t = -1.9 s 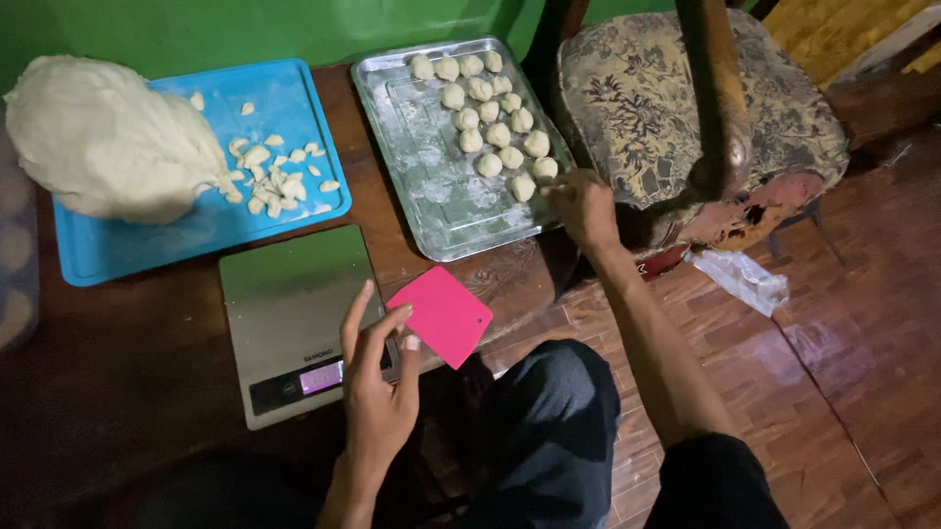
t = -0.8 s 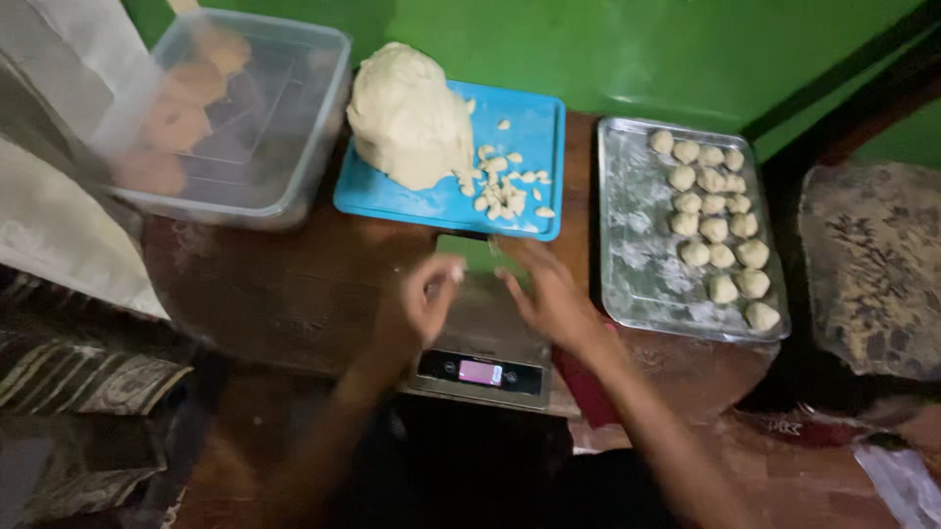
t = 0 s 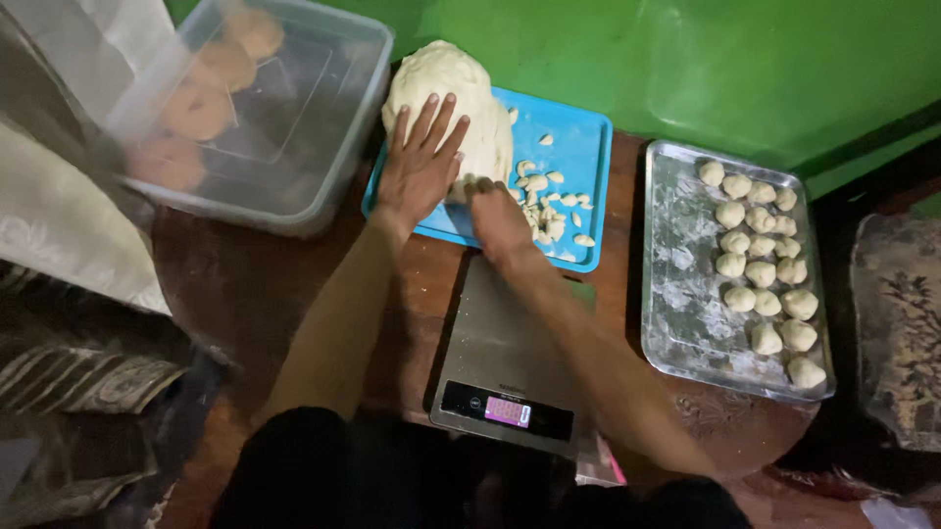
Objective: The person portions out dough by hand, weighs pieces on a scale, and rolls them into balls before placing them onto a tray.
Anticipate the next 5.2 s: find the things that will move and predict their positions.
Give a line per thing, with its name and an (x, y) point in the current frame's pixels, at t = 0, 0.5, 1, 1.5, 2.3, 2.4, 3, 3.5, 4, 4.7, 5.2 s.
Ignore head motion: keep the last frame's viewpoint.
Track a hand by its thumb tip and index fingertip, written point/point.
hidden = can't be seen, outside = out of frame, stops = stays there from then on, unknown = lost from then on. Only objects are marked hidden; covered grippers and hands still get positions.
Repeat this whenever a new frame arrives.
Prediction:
dough ball portion: (473, 188) (549, 233) (553, 328) (515, 359) (559, 430) (560, 432) (565, 450) (576, 447) (588, 443) hidden hidden
left hand: (461, 166)/(469, 126) (464, 159)/(470, 124) (578, 319)/(581, 325) (462, 310)/(505, 346) (574, 422)/(552, 331) (616, 480)/(589, 366) (585, 470)/(578, 372) (583, 433)/(572, 338) (618, 464)/(615, 371) (593, 396)/(593, 322) (636, 449)/(633, 358)
right hand: (480, 214)/(473, 198) (564, 243)/(550, 226) (654, 314)/(575, 321) (609, 378)/(612, 362) (606, 393)/(559, 333) (628, 388)/(576, 322) (571, 409)/(540, 356) (587, 402)/(563, 349) (615, 381)/(579, 333) (577, 371)/(552, 337) (611, 344)/(574, 312)

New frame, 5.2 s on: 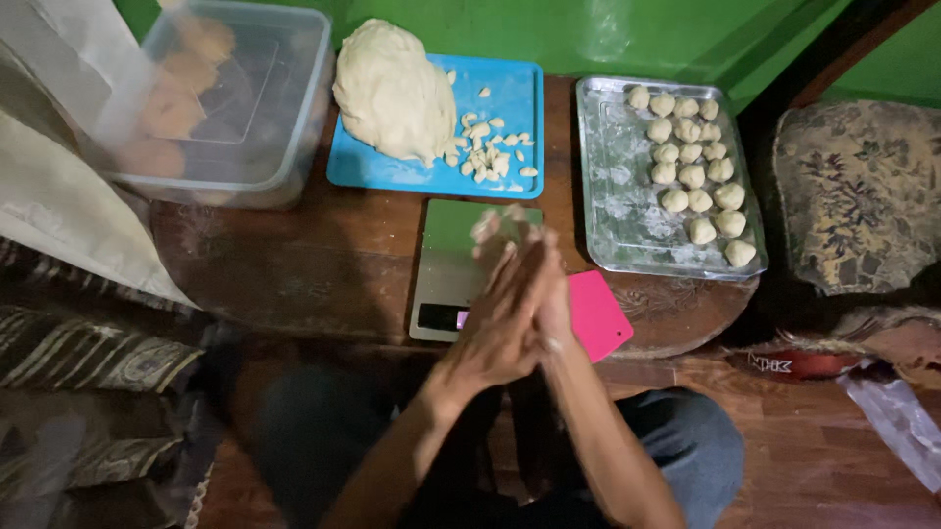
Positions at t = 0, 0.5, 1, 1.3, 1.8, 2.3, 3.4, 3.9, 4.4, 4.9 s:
pink dough scraper: (598, 314) (598, 314) (598, 314) (598, 314) (583, 316) (566, 285) (530, 211) (586, 257) (589, 278) (584, 288)
dough ball portion: hidden (497, 245) (466, 250) stops
left hand: (563, 309)/(545, 231) (418, 272)/(400, 236) (410, 287)/(407, 280) (410, 293)/(412, 300) (451, 279)/(453, 263) (464, 270)/(470, 238) (456, 240)/(454, 221) (493, 197)/(505, 158) (439, 240)/(448, 234) (457, 243)/(466, 231)
right hand: (538, 235)/(509, 219) (499, 275)/(494, 237) (566, 242)/(559, 244) (594, 268)/(582, 283) (567, 345)/(632, 320) (566, 320)/(586, 298) (547, 213)/(552, 207) (612, 273)/(610, 263) (612, 292)/(606, 286) (609, 302)/(604, 297)

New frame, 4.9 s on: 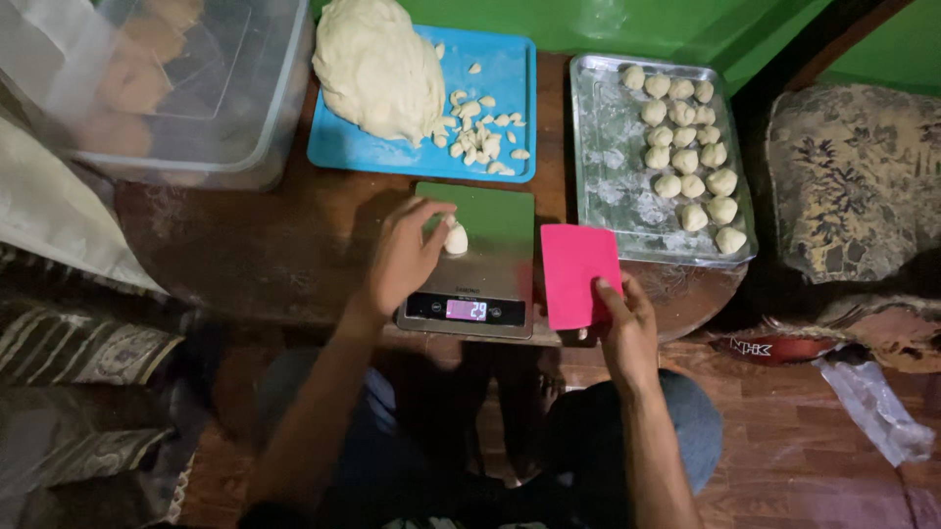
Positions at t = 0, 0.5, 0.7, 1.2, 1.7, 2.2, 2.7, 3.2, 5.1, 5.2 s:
pink dough scraper: (581, 275) (572, 294) (572, 307) (567, 306) (576, 305) stops
small dough scrap: hidden hidden hidden hidden (543, 240) hidden hidden hidden (491, 376) hidden
left hand: (448, 227)/(458, 214) (507, 130)/(515, 127) (507, 126)/(516, 126) (503, 130)/(522, 126) (544, 219)/(560, 205) (442, 259)/(450, 242) (499, 421)/(496, 429) (463, 367)/(465, 363) (496, 382)/(495, 308) (551, 398)/(548, 319)
right hand: (603, 288)/(598, 282) (599, 304)/(603, 288) (609, 322)/(614, 299) (594, 301)/(597, 277) (593, 192)/(555, 191) (530, 282)/(521, 273) (527, 368)/(515, 375) (482, 209)/(471, 220) (510, 369)/(478, 328) (554, 314)/(493, 281)

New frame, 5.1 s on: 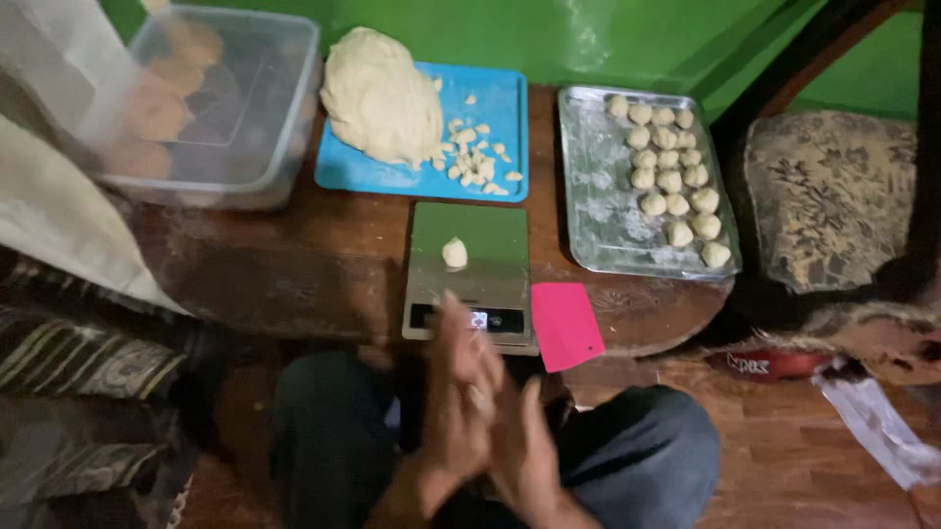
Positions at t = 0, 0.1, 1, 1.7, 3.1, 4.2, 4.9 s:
dough ball portion: (454, 253) (454, 253) (482, 250) hidden hidden (482, 295) (484, 234)
left hand: (482, 403)/(481, 327) (539, 420)/(536, 338) (480, 266)/(476, 221) (516, 274)/(508, 227) (529, 292)/(507, 228) (484, 251)/(446, 192) (438, 284)/(444, 268)
right hand: (500, 392)/(468, 349) (544, 333)/(481, 301) (510, 237)/(476, 231) (540, 254)/(504, 230) (551, 267)/(499, 237) (512, 279)/(478, 260) (481, 250)/(488, 214)

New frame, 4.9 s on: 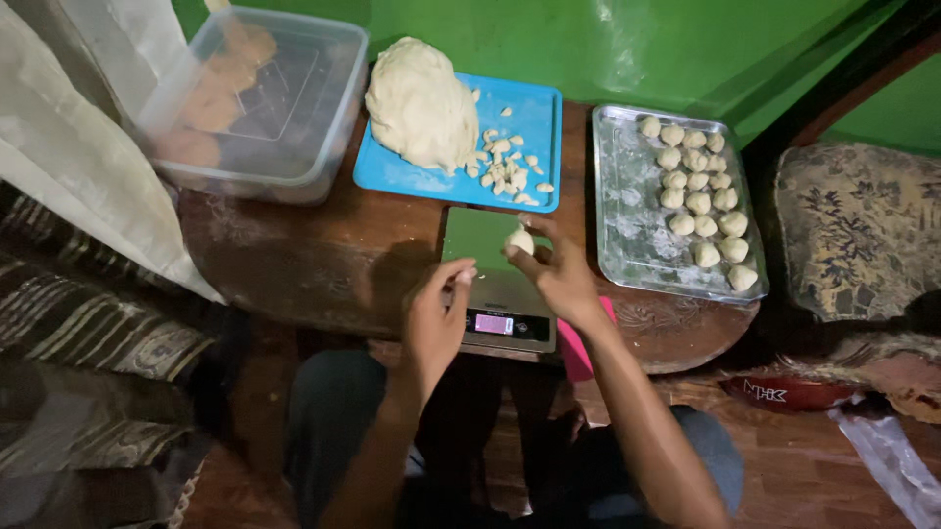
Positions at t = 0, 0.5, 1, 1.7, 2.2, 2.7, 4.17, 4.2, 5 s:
pink dough scraper: (582, 344) (582, 344) (582, 344) (582, 344) (592, 341) (585, 341) (596, 242) (600, 249) (638, 275)
dough ball portion: (519, 242) (532, 245) (508, 232) (487, 253) (480, 261) (480, 261) (497, 248) (502, 250) (484, 262)
left hand: (471, 287)/(479, 272) (476, 283)/(479, 280) (520, 264)/(504, 224) (496, 259)/(509, 231) (448, 274)/(452, 277) (461, 275)/(464, 274) (506, 270)/(498, 259) (507, 271)/(502, 263) (539, 176)/(542, 166)
right hand: (515, 257)/(524, 224) (523, 248)/(534, 228) (533, 240)/(516, 238) (622, 318)/(628, 315) (586, 362)/(626, 356) (574, 368)/(621, 348) (606, 267)/(600, 266) (610, 271)/(604, 271) (641, 305)/(638, 304)

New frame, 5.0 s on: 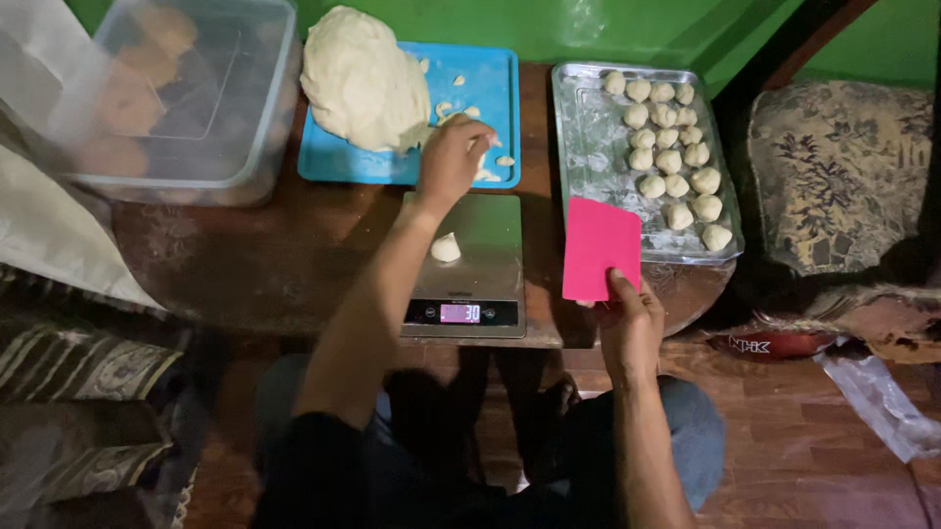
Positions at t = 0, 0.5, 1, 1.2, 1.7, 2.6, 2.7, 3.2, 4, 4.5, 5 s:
pink dough scraper: (603, 250) (584, 277) (573, 284) (569, 287) (566, 279) (599, 303) (605, 297) (616, 299) stops
dough ball portion: (445, 248) (445, 248) (445, 248) (453, 249) (398, 239) (568, 229) (589, 249) (601, 288) (611, 107) (600, 90) (600, 90)
left hand: (497, 149)/(500, 137) (399, 238)/(403, 230) (433, 258)/(436, 241) (462, 268)/(458, 241) (393, 233)/(406, 231) (569, 211)/(585, 231) (576, 230)/(603, 255) (563, 275)/(584, 264) (526, 255)/(537, 255) (439, 215)/(448, 207) (361, 169)/(369, 107)
right hand: (613, 278)/(609, 277) (601, 301)/(596, 300) (590, 308)/(587, 300) (587, 313)/(586, 303) (577, 306)/(576, 296) (634, 310)/(649, 290) (642, 293)/(634, 274) (610, 266)/(601, 279) (622, 99)/(631, 85) (445, 219)/(436, 187) (389, 146)/(369, 118)

